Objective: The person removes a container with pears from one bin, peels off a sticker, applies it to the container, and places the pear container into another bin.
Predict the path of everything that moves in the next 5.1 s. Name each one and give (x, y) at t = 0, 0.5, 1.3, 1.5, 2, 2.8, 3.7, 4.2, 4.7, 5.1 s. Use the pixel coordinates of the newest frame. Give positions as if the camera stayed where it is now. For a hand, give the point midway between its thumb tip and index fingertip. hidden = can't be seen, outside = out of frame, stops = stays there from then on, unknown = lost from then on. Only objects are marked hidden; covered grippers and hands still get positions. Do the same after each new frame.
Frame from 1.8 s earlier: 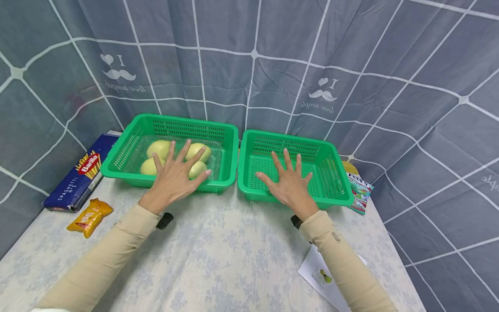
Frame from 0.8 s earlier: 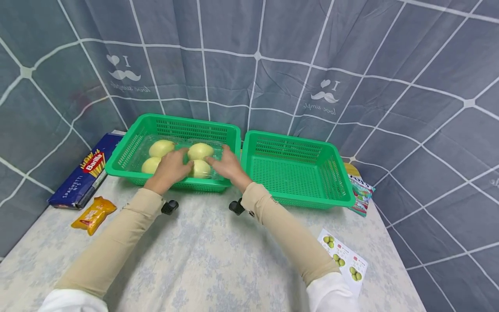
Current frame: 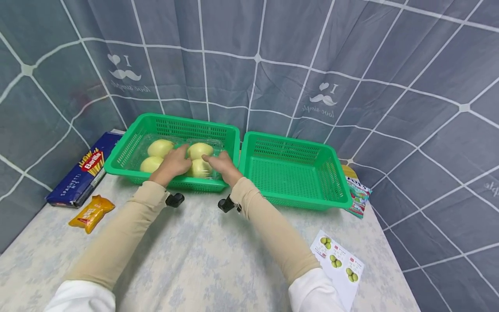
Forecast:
clear plastic container of pears: (200, 158) (200, 160) (202, 159) (202, 158) (202, 157) (205, 149) (213, 153) (218, 162) (220, 174) (220, 184)
left hand: (185, 150) (186, 152) (179, 149) (177, 149) (179, 148) (182, 137) (191, 138) (195, 148) (198, 160) (196, 169)
right hand: (212, 153) (214, 152) (221, 150) (222, 149) (222, 146) (228, 143) (239, 145) (245, 154) (248, 167) (248, 176)

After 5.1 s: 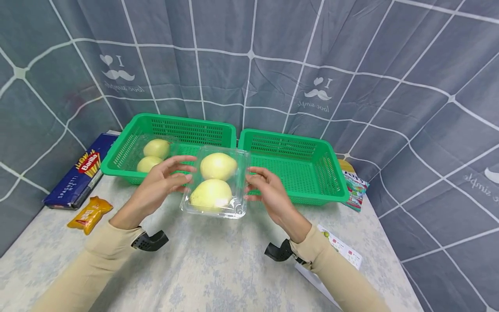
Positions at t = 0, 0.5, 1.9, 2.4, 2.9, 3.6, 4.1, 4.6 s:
clear plastic container of pears: (216, 182) (219, 204) (222, 225) stops
left hand: (192, 167) (195, 188) (197, 212) (201, 211) (199, 210) (202, 213) stops
right hand: (244, 173) (248, 191) (249, 219) (250, 216) (247, 219) (270, 211) (323, 222) (324, 235)

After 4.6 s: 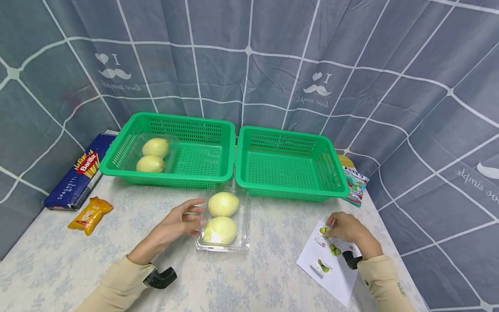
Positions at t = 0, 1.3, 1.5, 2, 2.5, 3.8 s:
white pear label sticker: (323, 234) (313, 224) (297, 218) (266, 214) (240, 210) (226, 211)
left hand: (202, 212) (202, 212) (202, 212) (202, 212) (207, 207) (213, 203)
right hand: (325, 231) (318, 218) (305, 214) (273, 210) (246, 205) (231, 209)

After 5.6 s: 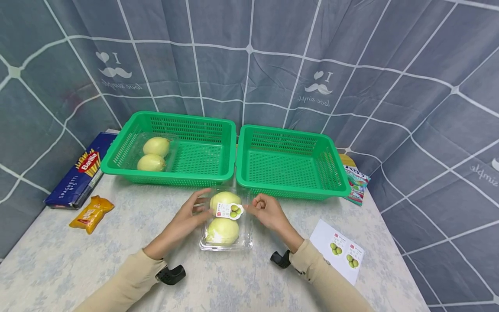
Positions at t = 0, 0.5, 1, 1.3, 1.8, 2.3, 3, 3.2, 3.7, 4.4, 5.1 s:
clear plastic container of pears: (225, 219) (226, 220) (227, 223) (232, 225) (240, 214) (252, 175) (263, 153) (263, 153) (269, 158) (267, 162) (266, 161)
white pear label sticker: (229, 211) (229, 211) (230, 214) (235, 215) (241, 204) (254, 165) (266, 143) (265, 144) (272, 150) (270, 155) (268, 154)
left hand: (209, 200) (202, 207) (202, 210) (205, 212) (210, 200) (223, 161) (243, 140) (245, 141) (258, 147) (260, 152) (261, 151)
right hand: (245, 208) (248, 215) (250, 220) (257, 221) (267, 208) (276, 171) (283, 149) (282, 150) (286, 157) (283, 161) (282, 160)

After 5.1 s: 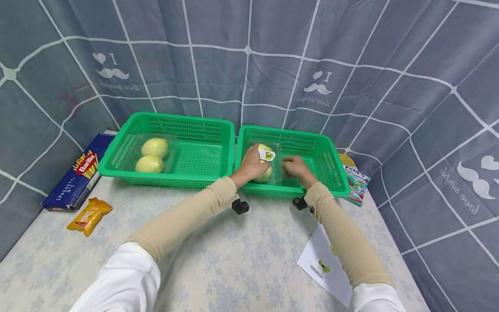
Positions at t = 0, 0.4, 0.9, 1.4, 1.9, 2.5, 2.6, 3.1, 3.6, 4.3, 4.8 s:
clear plastic container of pears: (153, 156) (153, 156) (153, 156) (153, 156) (155, 155) (187, 158) (191, 158) (190, 158) (189, 159) (189, 154) (190, 148)
left hand: (260, 152) (263, 154) (209, 140) (137, 127) (137, 137) (164, 141) (166, 142) (163, 152) (163, 153) (164, 147) (165, 138)
right hand: (281, 161) (279, 161) (265, 155) (220, 156) (201, 150) (198, 154) (200, 154) (200, 154) (200, 154) (201, 148) (206, 141)

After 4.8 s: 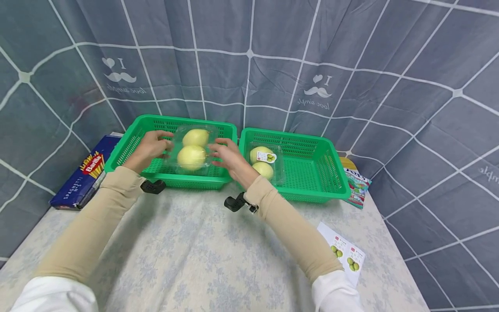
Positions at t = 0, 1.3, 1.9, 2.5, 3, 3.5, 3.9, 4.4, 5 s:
clear plastic container of pears: (193, 148) (217, 170) (221, 204) (224, 224) (227, 221) stops
left hand: (170, 138) (191, 154) (195, 183) (200, 207) (203, 209) stops
right hand: (209, 142) (240, 160) (247, 191) (249, 214) (254, 215) (260, 215) (303, 215) (322, 251) (322, 270)

